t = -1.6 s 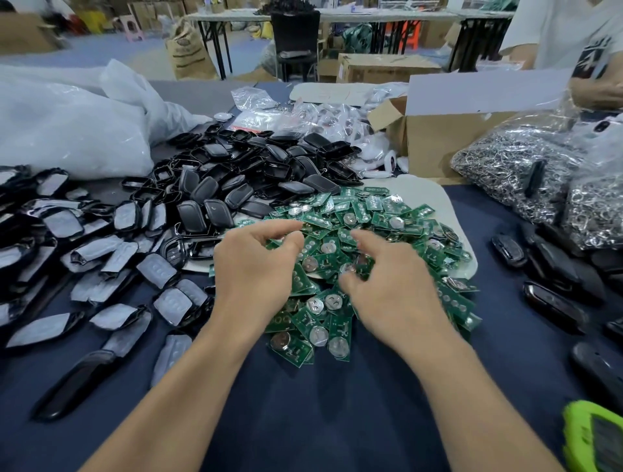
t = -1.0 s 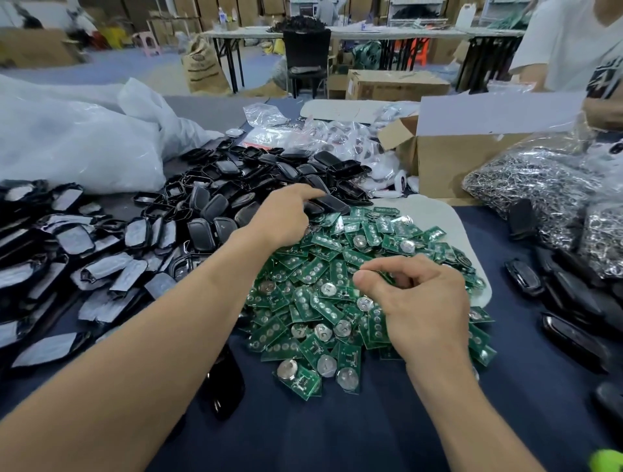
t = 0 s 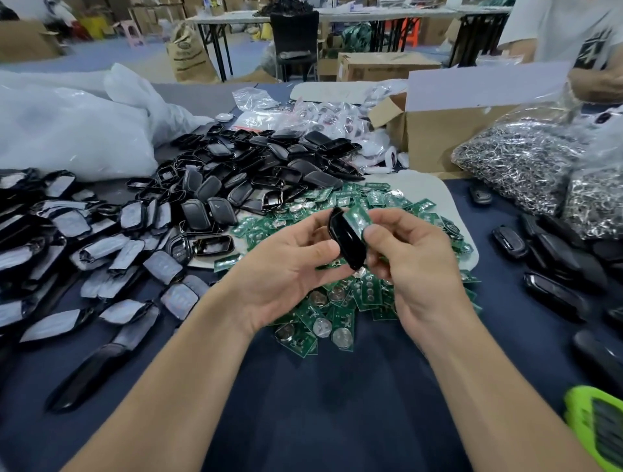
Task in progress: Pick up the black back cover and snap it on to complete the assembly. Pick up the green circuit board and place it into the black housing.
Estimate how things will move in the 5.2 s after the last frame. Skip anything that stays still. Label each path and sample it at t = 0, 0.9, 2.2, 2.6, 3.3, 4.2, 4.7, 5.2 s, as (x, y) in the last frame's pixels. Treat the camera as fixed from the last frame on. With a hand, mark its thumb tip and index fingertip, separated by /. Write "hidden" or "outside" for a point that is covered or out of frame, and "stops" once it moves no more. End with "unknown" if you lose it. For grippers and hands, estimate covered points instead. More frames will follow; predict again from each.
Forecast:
black key fob housing: (346, 238) (338, 236) (338, 248) (338, 252) (345, 241) (162, 187) (173, 184) (274, 214)
green circuit board: (357, 221) (372, 228) (351, 244) (349, 249) (345, 242) (160, 182) (173, 180) (277, 210)
black cover with gray keypad: (180, 301) (180, 301) (180, 301) (180, 301) (180, 301) (180, 301) (201, 301) (320, 262)
left hand: (341, 249)/(352, 223) (329, 238)/(351, 221) (334, 232)/(347, 239) (336, 235)/(349, 241) (338, 259)/(348, 241) (163, 193)/(162, 188) (175, 189)/(166, 184) (267, 216)/(264, 211)
right hand: (363, 232)/(362, 220) (367, 244)/(372, 231) (361, 231)/(362, 224) (357, 237)/(356, 227) (345, 234)/(352, 213) (204, 282)/(212, 283) (202, 266)/(204, 270) (337, 253)/(332, 255)

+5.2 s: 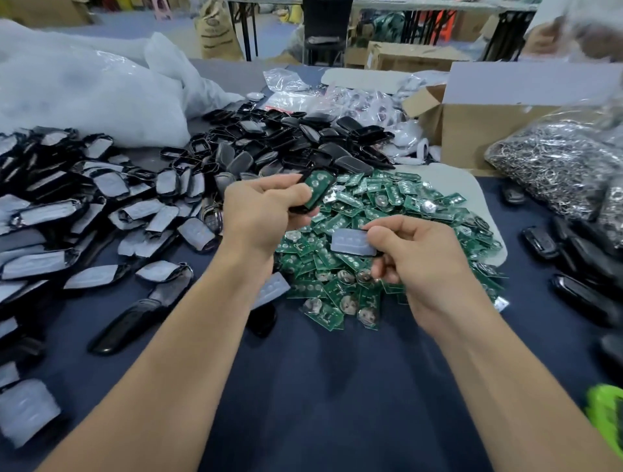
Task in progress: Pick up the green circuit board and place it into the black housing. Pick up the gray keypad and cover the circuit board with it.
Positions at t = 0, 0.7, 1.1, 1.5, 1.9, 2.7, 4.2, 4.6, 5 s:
black key fob housing: (311, 191) (370, 209) (359, 208) (364, 209) (355, 196) (359, 198) (364, 203) (359, 204) (343, 201)
green circuit board: (314, 188) (371, 210) (361, 209) (366, 208) (356, 196) (361, 198) (367, 200) (362, 206) (347, 202)
black cover with gray keypad: (353, 242) (367, 241) (368, 237) (378, 239) (379, 217) (421, 199) (382, 231) (378, 233) (368, 228)
left hand: (304, 193)/(302, 187) (359, 221)/(362, 204) (359, 233)/(360, 205) (363, 236)/(364, 213) (362, 227)/(367, 207) (353, 209)/(359, 209) (357, 210)/(361, 214) (364, 220)/(365, 219) (349, 222)/(345, 216)
right hand: (370, 236)/(366, 236) (382, 223)/(380, 231) (373, 226)/(376, 223) (382, 234)/(385, 224) (373, 232)/(374, 203) (426, 203)/(399, 192) (385, 204)/(402, 233) (387, 208)/(391, 235) (365, 253)/(384, 208)

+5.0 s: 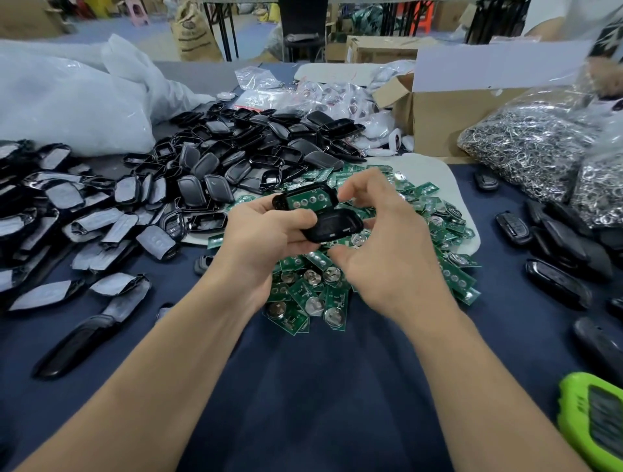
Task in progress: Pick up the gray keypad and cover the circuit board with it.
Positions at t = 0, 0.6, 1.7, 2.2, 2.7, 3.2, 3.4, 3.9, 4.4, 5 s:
black key fob housing: (305, 199) (303, 191) (313, 203) (317, 208) (318, 210) (319, 226) (313, 208) (314, 206) (329, 210) (338, 215)
green circuit board: (309, 200) (306, 192) (312, 200) (317, 205) (318, 208) (319, 227) (313, 207) (314, 202) (330, 203) hidden
black cover with gray keypad: (332, 225) (330, 224) (356, 206) (342, 210) (343, 211) (365, 193) (359, 197) (345, 211) stops
left hand: (312, 220)/(307, 214) (300, 203)/(309, 208) (315, 212)/(323, 213) (316, 213)/(325, 203) (313, 220)/(322, 203) (314, 242)/(329, 213) (315, 220)/(329, 206) (318, 208)/(328, 204) (325, 216)/(340, 205) (323, 219)/(342, 214)
right hand: (329, 252)/(343, 203) (329, 242)/(336, 221) (357, 217)/(349, 203) (328, 229)/(338, 206) (332, 228)/(339, 208) (351, 210)/(363, 190) (345, 216)/(354, 196) (335, 222)/(341, 205) (328, 229)/(337, 211) (329, 231)/(341, 216)

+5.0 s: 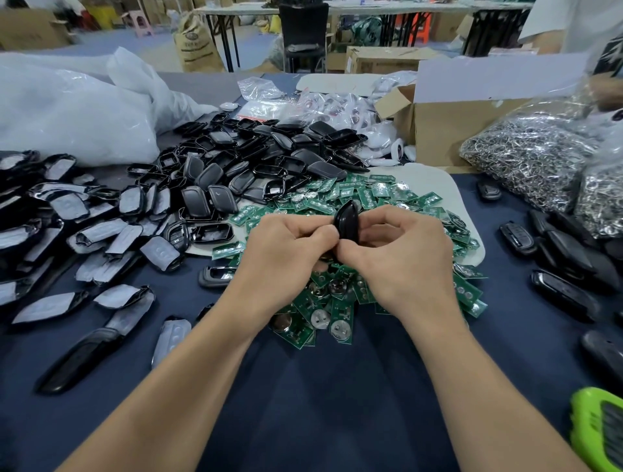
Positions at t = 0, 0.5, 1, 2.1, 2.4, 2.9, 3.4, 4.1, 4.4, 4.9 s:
black key fob housing: (344, 226) (334, 244) (328, 237) (335, 234) (344, 221) (346, 231) (340, 233) (336, 236) (339, 225) (339, 225)
black cover with gray keypad: (349, 224) (339, 241) (347, 230) (339, 232) (347, 221) (348, 231) (342, 233) (336, 234) (339, 223) (339, 223)
left hand: (328, 230)/(348, 225) (339, 240)/(337, 222) (324, 243)/(327, 211) (330, 247)/(331, 211) (331, 237)/(340, 205) (333, 227)/(340, 209) (326, 212)/(336, 211) (324, 226)/(332, 214) (334, 231)/(338, 210) (331, 227)/(338, 209)
right hand: (334, 242)/(347, 227) (330, 259)/(332, 230) (341, 244)/(338, 224) (326, 256)/(332, 231) (335, 241)/(337, 218) (345, 246)/(338, 204) (343, 246)/(334, 204) (341, 235)/(341, 223) (345, 230)/(343, 211) (345, 230)/(345, 213)

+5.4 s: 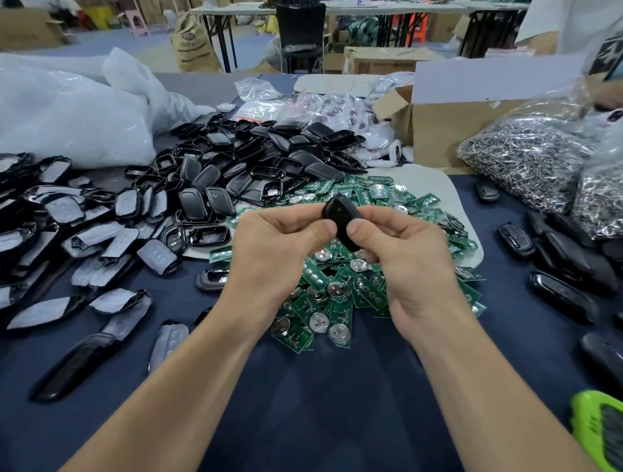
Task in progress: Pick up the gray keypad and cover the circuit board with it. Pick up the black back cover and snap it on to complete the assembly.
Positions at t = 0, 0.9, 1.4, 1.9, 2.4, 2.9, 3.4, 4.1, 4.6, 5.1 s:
black key fob housing: (343, 219) (335, 234) (335, 231) (327, 232) (321, 229) (338, 224) (340, 226) hidden hidden hidden
black cover with gray keypad: (343, 217) (335, 233) (335, 229) (327, 230) (321, 227) (338, 222) (340, 224) hidden hidden hidden
left hand: (333, 225)/(339, 205) (336, 238)/(347, 220) (341, 229)/(342, 211) (340, 233)/(348, 218) (335, 227)/(337, 204) (337, 246)/(343, 207) (338, 249)/(340, 210) (256, 204)/(264, 191) (215, 210)/(210, 195) (226, 196)/(210, 171)
right hand: (345, 226)/(350, 216) (344, 234)/(339, 226) (352, 228)/(356, 224) (343, 237)/(343, 221) (339, 233)/(339, 228) (341, 259)/(328, 244) (336, 258)/(334, 247) (332, 260)/(335, 257) (329, 248)/(330, 234) (345, 241)/(350, 214)

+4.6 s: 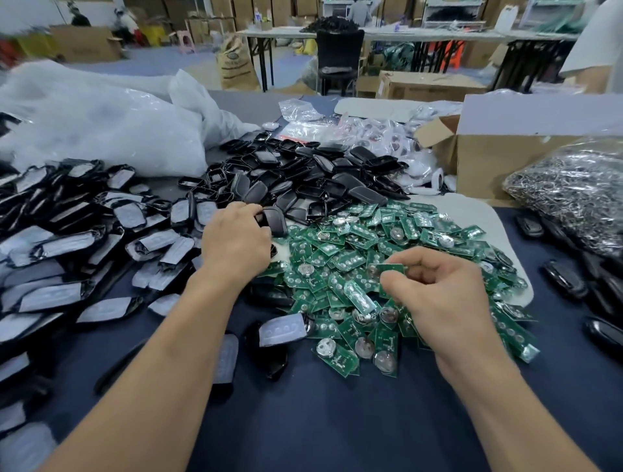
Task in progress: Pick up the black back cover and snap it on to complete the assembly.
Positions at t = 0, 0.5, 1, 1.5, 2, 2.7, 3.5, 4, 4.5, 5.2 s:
green circuit board: (390, 272) (400, 269) (387, 285) (387, 262) (400, 253) (405, 255) (379, 267) stops
black key fob housing: hidden hidden hidden (337, 189) (347, 193) (353, 207) (371, 270) (374, 265) (378, 267) (381, 264)
left hand: (263, 226)/(258, 210) (276, 213)/(262, 189) (319, 214)/(317, 182) (343, 200)/(330, 208) (344, 213)/(350, 190) (352, 210)/(362, 200) (358, 269)/(369, 253) (358, 270)/(371, 254) (358, 270)/(373, 256) (367, 272)/(373, 258)
right hand: (378, 275)/(382, 262) (394, 268)/(402, 243) (380, 284)/(368, 282) (385, 268)/(395, 257) (395, 269)/(405, 253) (404, 264)/(414, 250) (391, 260)/(390, 259) (386, 260)/(387, 256) (389, 261)/(402, 252) (389, 259)/(402, 275)

